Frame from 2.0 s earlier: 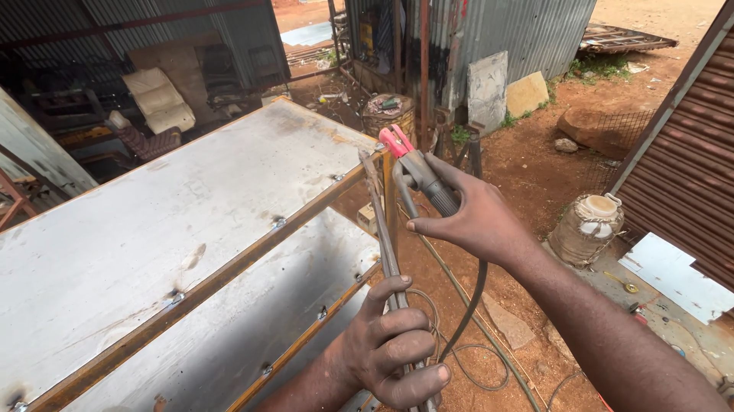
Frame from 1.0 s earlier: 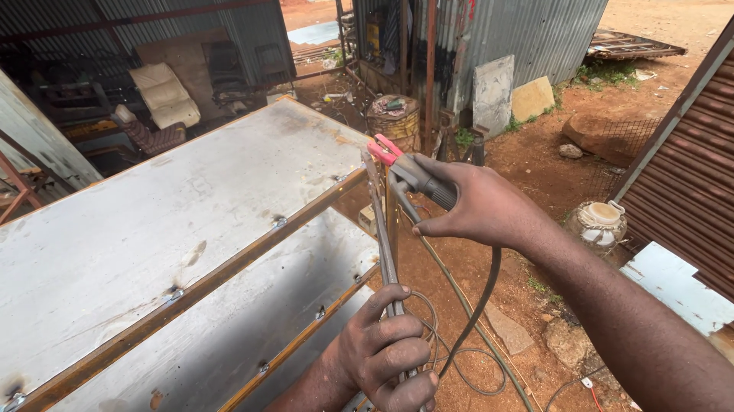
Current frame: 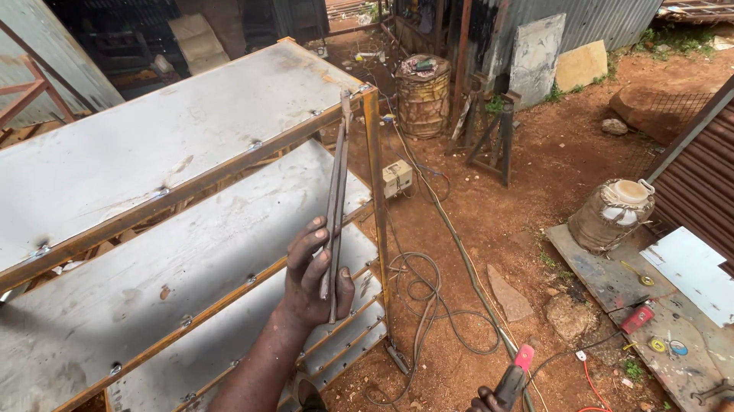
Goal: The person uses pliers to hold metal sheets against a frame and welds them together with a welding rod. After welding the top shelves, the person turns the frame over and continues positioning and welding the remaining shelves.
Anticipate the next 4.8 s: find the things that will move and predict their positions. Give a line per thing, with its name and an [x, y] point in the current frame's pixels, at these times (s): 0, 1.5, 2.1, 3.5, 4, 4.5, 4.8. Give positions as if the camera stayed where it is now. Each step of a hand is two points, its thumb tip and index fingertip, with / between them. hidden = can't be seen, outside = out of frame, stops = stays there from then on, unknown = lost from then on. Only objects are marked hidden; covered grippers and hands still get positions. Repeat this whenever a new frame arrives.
long steel pliers (tongs): [336, 206] [418, 407] outside outside outside outside outside
red and black welding electrode holder with cable: hidden [456, 408] outside outside outside outside outside
left hand: [344, 270]/[335, 255] [410, 383]/[429, 405] outside outside outside outside outside

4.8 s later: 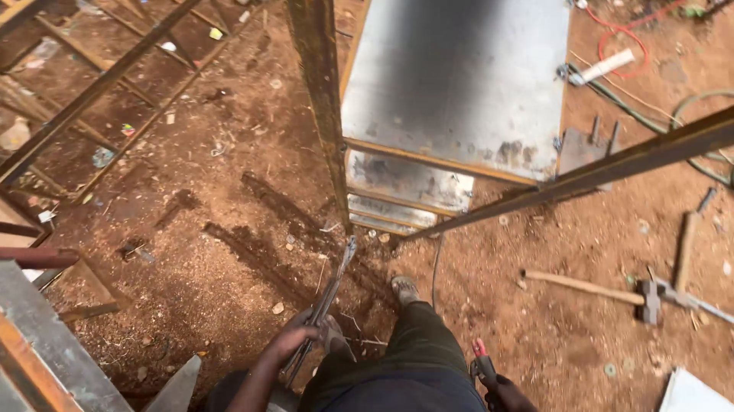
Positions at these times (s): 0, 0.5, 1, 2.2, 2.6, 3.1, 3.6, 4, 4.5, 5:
long steel pliers (tongs): [319, 312] [352, 329] [356, 301] [371, 264] stops
red and black welding electrode holder with cable: [485, 368] [480, 396] [456, 313] [417, 249] [383, 218] [380, 221] [383, 221] [383, 221] [383, 219] [404, 223]
left hand: [320, 333]/[328, 319] [350, 347]/[354, 339] [354, 316]/[356, 311] [374, 287]/[373, 266] stops
right hand: [481, 375]/[480, 379] [470, 407]/[479, 407] [456, 330]/[463, 319] [411, 264]/[421, 249] [380, 241]/[388, 212] [379, 242]/[386, 215] [381, 241]/[388, 215] [379, 241]/[387, 216] [380, 240]/[388, 214] [395, 242]/[411, 217]

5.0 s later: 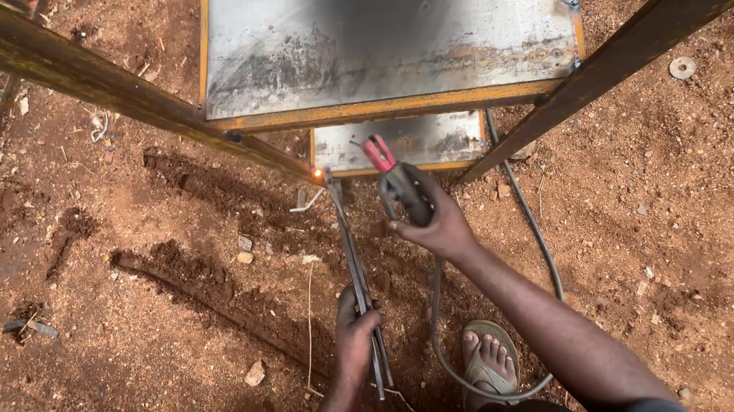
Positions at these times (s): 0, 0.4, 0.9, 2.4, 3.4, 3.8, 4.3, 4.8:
long steel pliers (tongs): [358, 284] [374, 279] [365, 277] [356, 277] [363, 280] [363, 283] [376, 281] [383, 286]
red and black welding electrode holder with cable: [398, 181] [446, 210] [430, 207] [388, 204] [448, 201] [446, 204] [447, 198] [439, 203]
left hand: [379, 320]/[367, 285] [394, 325]/[385, 285] [385, 317]/[378, 283] [374, 321]/[372, 287] [380, 325]/[371, 290] [379, 326]/[369, 288] [386, 332]/[381, 289] [391, 340]/[389, 294]
right hand: [391, 230]/[410, 163] [438, 255]/[461, 198] [421, 255]/[444, 193] [385, 250]/[398, 185] [445, 243]/[466, 189] [440, 249]/[460, 186] [440, 243]/[462, 182] [434, 244]/[455, 188]

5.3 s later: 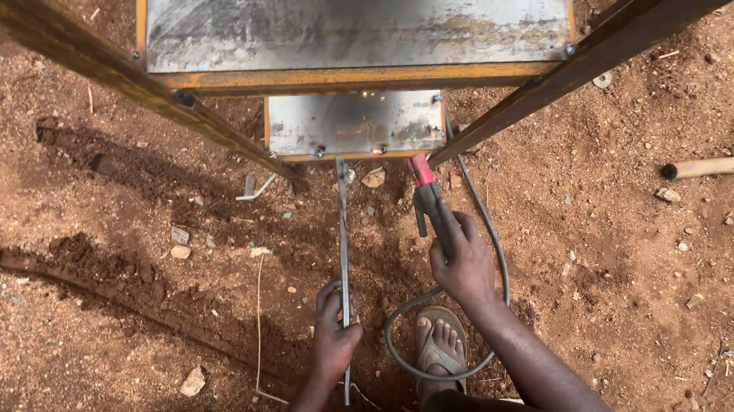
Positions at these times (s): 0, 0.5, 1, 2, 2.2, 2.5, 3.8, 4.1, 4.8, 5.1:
long steel pliers (tongs): [344, 278] [348, 283] [346, 285] [272, 322] [254, 312] [185, 349] [227, 333] [229, 334] [224, 339] [237, 334]
red and black welding electrode holder with cable: [431, 198] [437, 195] [432, 195] [434, 235] [425, 244] [420, 236] [177, 150] [175, 148] [176, 148] [192, 132]
left hand: [353, 329]/[352, 286] [358, 335]/[350, 288] [356, 337]/[350, 290] outside/[289, 376] outside/[262, 365] outside/[247, 384] outside outside outside/[275, 397] [277, 404]/[280, 374]
right hand: [440, 248]/[449, 203] [442, 243]/[453, 191] [439, 247]/[451, 198] [470, 287]/[470, 213] [466, 290]/[461, 214] [470, 287]/[462, 203] [217, 273]/[216, 119] [218, 269]/[220, 119] [209, 268]/[211, 114] [218, 238]/[234, 125]

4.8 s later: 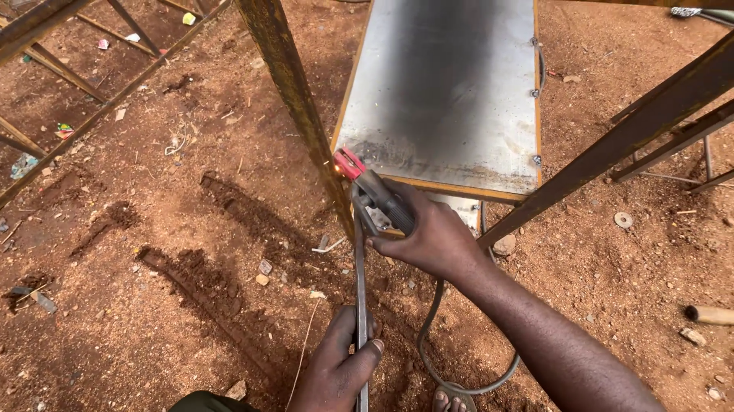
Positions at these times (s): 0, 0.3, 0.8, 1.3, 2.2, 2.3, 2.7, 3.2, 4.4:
red and black welding electrode holder with cable: [374, 189] [378, 183] [398, 194] [389, 176] [407, 162] [422, 161] [463, 185] [444, 194] [442, 195]
left hand: [376, 345]/[374, 332] [377, 333]/[376, 324] [381, 327]/[377, 318] [379, 323]/[378, 313] stops
right hand: [369, 248]/[390, 178] [373, 236]/[392, 185] [399, 208]/[402, 179] [385, 216]/[402, 174] [397, 209]/[420, 156] [414, 210]/[439, 157] [461, 231]/[478, 180] [438, 240]/[467, 191] [436, 243]/[468, 197]

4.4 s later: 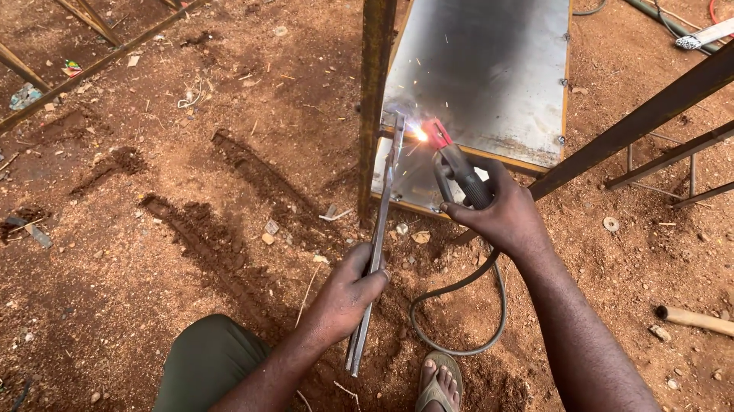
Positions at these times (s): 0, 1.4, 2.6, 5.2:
long steel pliers (tongs): [377, 244] [437, 261] [431, 264] [530, 171]
red and black welding electrode holder with cable: [455, 162] [534, 186] [538, 184] outside
left hand: [383, 278]/[384, 269] [445, 288]/[444, 281] [437, 290]/[435, 284] [511, 230]/[497, 218]
right hand: [445, 209]/[479, 168] [522, 225]/[552, 191] [519, 230]/[556, 192] outside

